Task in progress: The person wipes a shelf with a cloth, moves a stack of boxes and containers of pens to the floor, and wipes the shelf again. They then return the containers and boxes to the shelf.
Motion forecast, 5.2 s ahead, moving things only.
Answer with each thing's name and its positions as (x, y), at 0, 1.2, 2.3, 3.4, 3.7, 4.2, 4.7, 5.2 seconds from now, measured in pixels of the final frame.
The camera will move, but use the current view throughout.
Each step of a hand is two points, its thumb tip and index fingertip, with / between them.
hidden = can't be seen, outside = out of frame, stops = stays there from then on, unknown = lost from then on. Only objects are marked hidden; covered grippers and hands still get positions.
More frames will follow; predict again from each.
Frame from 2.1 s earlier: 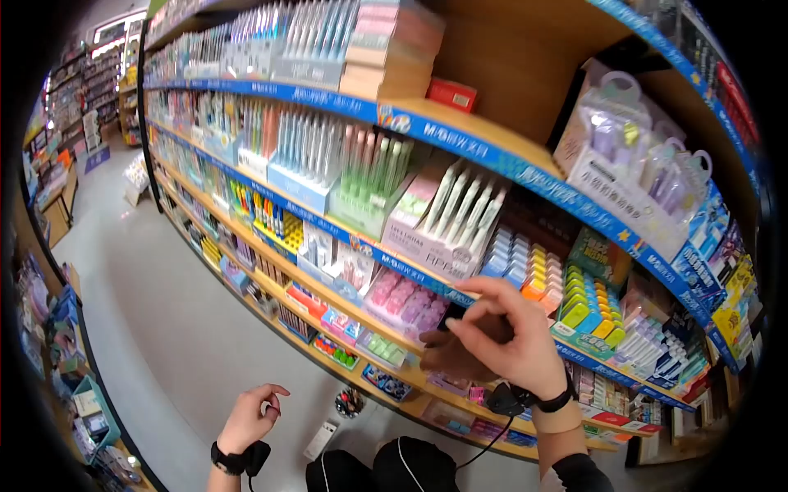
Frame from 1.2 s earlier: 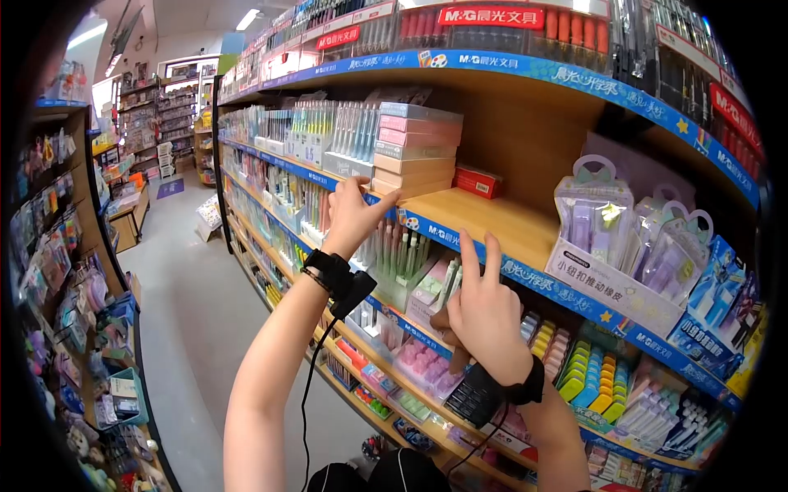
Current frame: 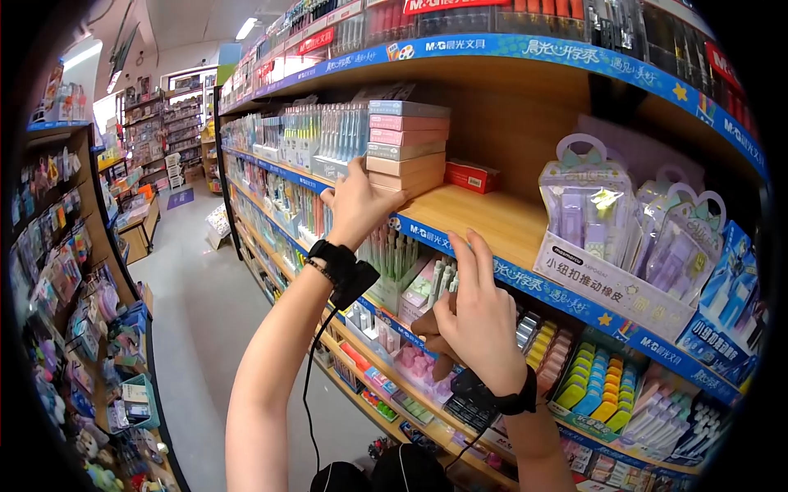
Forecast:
brown cloth: (435, 335) (425, 328) (406, 223) (383, 246) (359, 257) (307, 337) (291, 415) (317, 456)
stack of pastel boxes: (406, 148) (395, 147) (368, 146) (336, 157) (309, 164) (257, 249) (260, 358) (301, 433)
left hand: (406, 196)/(359, 159) (398, 164)/(350, 124) (350, 174)/(299, 129) (298, 190)/(247, 147) (268, 197)/(217, 149) (232, 292)/(188, 253) (254, 396)/(212, 371) (296, 460)/(276, 444)
right hand: (455, 295)/(461, 239) (443, 294)/(450, 238) (403, 161)/(427, 145) (362, 185)/(385, 150) (334, 192)/(357, 152) (285, 286)/(292, 232) (285, 392)/(289, 349) (316, 444)/(323, 416)

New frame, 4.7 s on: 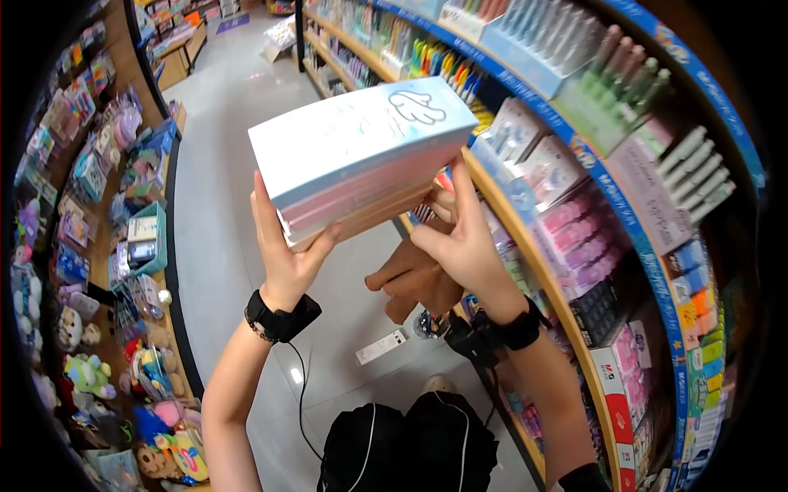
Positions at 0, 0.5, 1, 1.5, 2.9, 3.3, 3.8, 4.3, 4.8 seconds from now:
brown cloth: (416, 278) (375, 327) (377, 346) (379, 347) (378, 342) (376, 342) (386, 333) (384, 338) (428, 343)
stack of pastel boxes: (363, 157) (357, 287) (369, 318) (373, 321) (373, 318) (369, 318) (365, 314) stops
left hand: (332, 227)/(260, 173) (337, 324)/(316, 298) (336, 332)/(330, 320) (342, 331)/(338, 320) (348, 332)/(342, 317) (354, 337)/(336, 314) (357, 336)/(330, 302) (352, 340)/(330, 311) (313, 365)/(307, 343)
right hand: (419, 229)/(443, 147) (379, 309)/(399, 268) (376, 328)/(382, 310) (378, 326)/(387, 314) (377, 323)/(381, 314) (376, 323)/(380, 314) (390, 320)/(395, 292) (382, 327)/(385, 299) (421, 320)/(413, 311)

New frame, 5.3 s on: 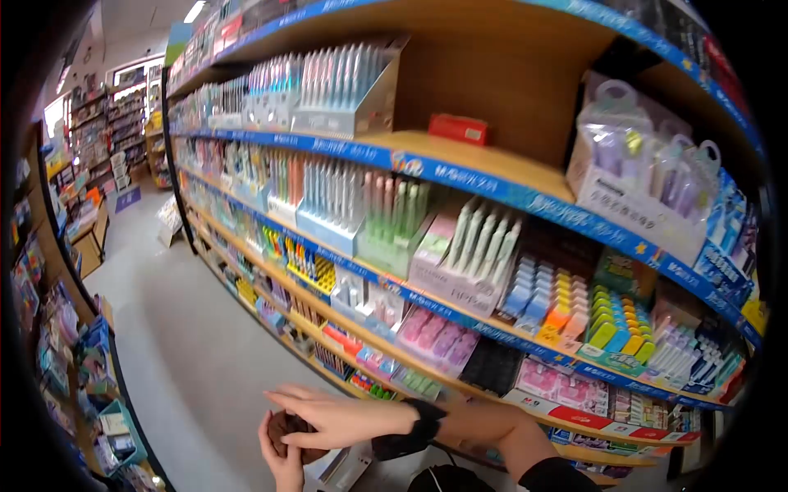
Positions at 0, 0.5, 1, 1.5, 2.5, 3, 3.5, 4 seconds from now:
brown cloth: (293, 435) (338, 455) (316, 476) (254, 489) outside outside (368, 79) (406, 82)
small red box: (458, 129) (450, 123) (437, 122) (285, 394) (346, 417) (351, 411) stops
left hand: (296, 437)/(269, 412) (344, 457)/(326, 440) (320, 476)/(300, 460) (251, 487)/(231, 483) outside outside/(122, 488) (466, 51)/(294, 3) (203, 56)/(213, 72)
right hand: (290, 435)/(275, 401) (452, 109)/(452, 111) (452, 124)/(458, 115) (309, 405)/(320, 391) (350, 432)/(354, 430) (459, 479)/(462, 479) (343, 104)/(263, 180) (386, 68)/(385, 85)

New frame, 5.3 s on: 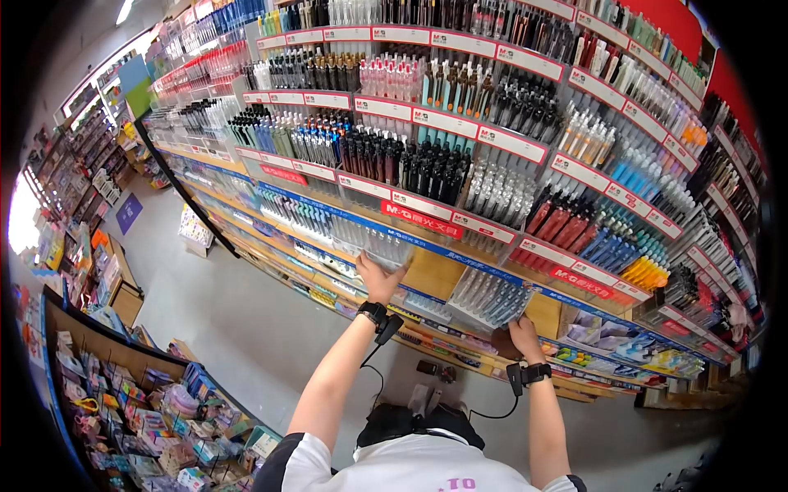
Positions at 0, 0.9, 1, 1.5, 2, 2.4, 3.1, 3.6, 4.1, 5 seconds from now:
brown cloth: (506, 341) (511, 337) (509, 338) (511, 339) (507, 352) (508, 343) (506, 351) (512, 369) (460, 399) (397, 399)
display box of blue pens: (489, 296) (492, 296) (490, 298) (491, 300) (495, 306) (494, 301) (495, 305) (487, 323) (426, 368) (380, 377)
clear 0.5 pen display box: (388, 251) (396, 253) (396, 254) (387, 277) (362, 310) (374, 296) (315, 343) (329, 406) (354, 434) (352, 412)
left hand: (404, 267)/(362, 251) (416, 265)/(372, 248) (415, 268)/(374, 249) (399, 315)/(357, 291) (376, 347)/(343, 327) (383, 335)/(346, 314) (336, 378)/(307, 366) (372, 424)/(336, 426) (390, 454)/(374, 455) (372, 418)/(359, 421)
right hand: (511, 318)/(513, 318) (515, 312)/(515, 303) (513, 313)/(513, 306) (512, 315)/(509, 310) (512, 325)/(506, 322) (513, 321)/(508, 315) (513, 331)/(507, 326) (509, 341)/(502, 338) (451, 380)/(447, 376) (395, 389)/(396, 380)

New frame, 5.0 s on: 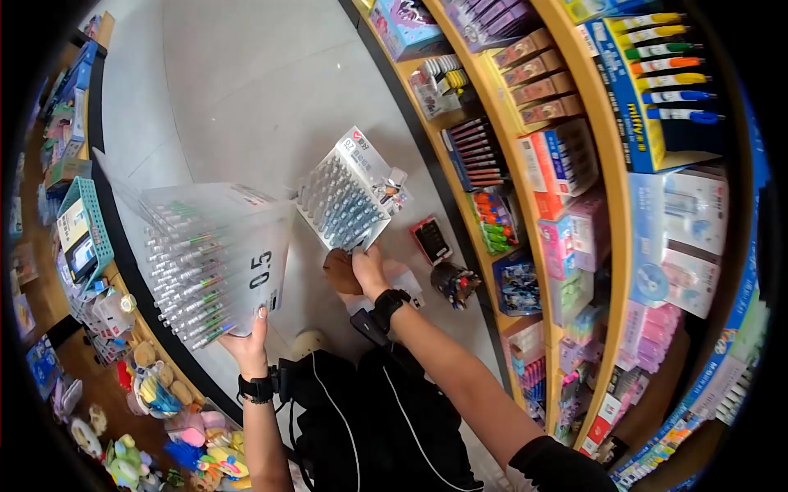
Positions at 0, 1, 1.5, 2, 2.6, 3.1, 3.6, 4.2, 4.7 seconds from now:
brown cloth: (342, 272) (341, 306) (399, 265) (414, 287) (527, 461) hidden hidden hidden hidden
display box of blue pens: (347, 200) (349, 217) (349, 222) (358, 256) (358, 265) stops
clear 0.5 pen display box: (215, 261) (295, 147) (323, 168) (334, 201) stops
left hand: (260, 311)/(221, 295) (294, 193)/(256, 171) (302, 207)/(281, 166) (301, 246)/(279, 197) (307, 461)/(291, 441) unknown
right hand: (356, 249)/(368, 230) (323, 279)/(312, 280) (386, 236)/(391, 227) (402, 259)/(405, 246) (526, 438)/(520, 435) unknown

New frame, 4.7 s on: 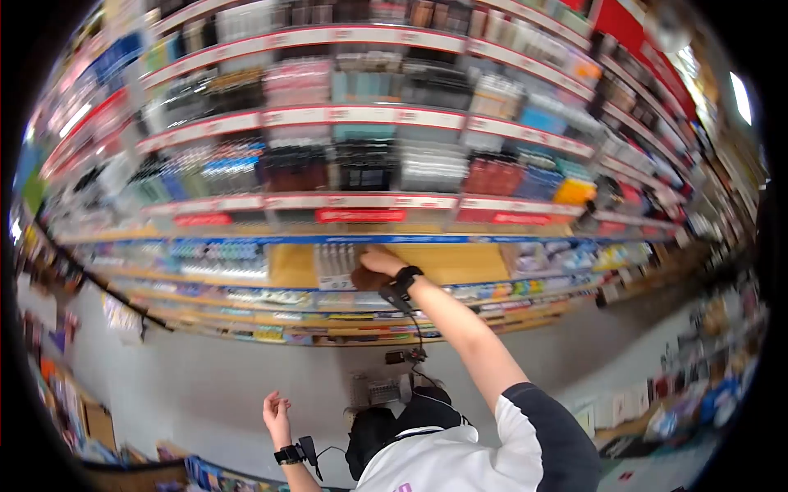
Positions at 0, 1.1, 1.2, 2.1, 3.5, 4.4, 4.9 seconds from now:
brown cloth: (368, 278) (392, 290) (394, 289) (399, 288) (400, 287) (407, 303) (422, 289)
clear 0.7 pen display box: (335, 264) (363, 267) (366, 267) (372, 263) (373, 262) (377, 269) (379, 270)
left hand: (281, 402)/(277, 393) (519, 78)/(469, 24) (511, 74)/(465, 15) unknown
right hand: (363, 258)/(360, 258) (392, 271)/(394, 269) (392, 271)/(395, 271) (396, 260)/(401, 245) (397, 260)/(403, 247) (400, 282)/(394, 269) (406, 267)/(401, 255)

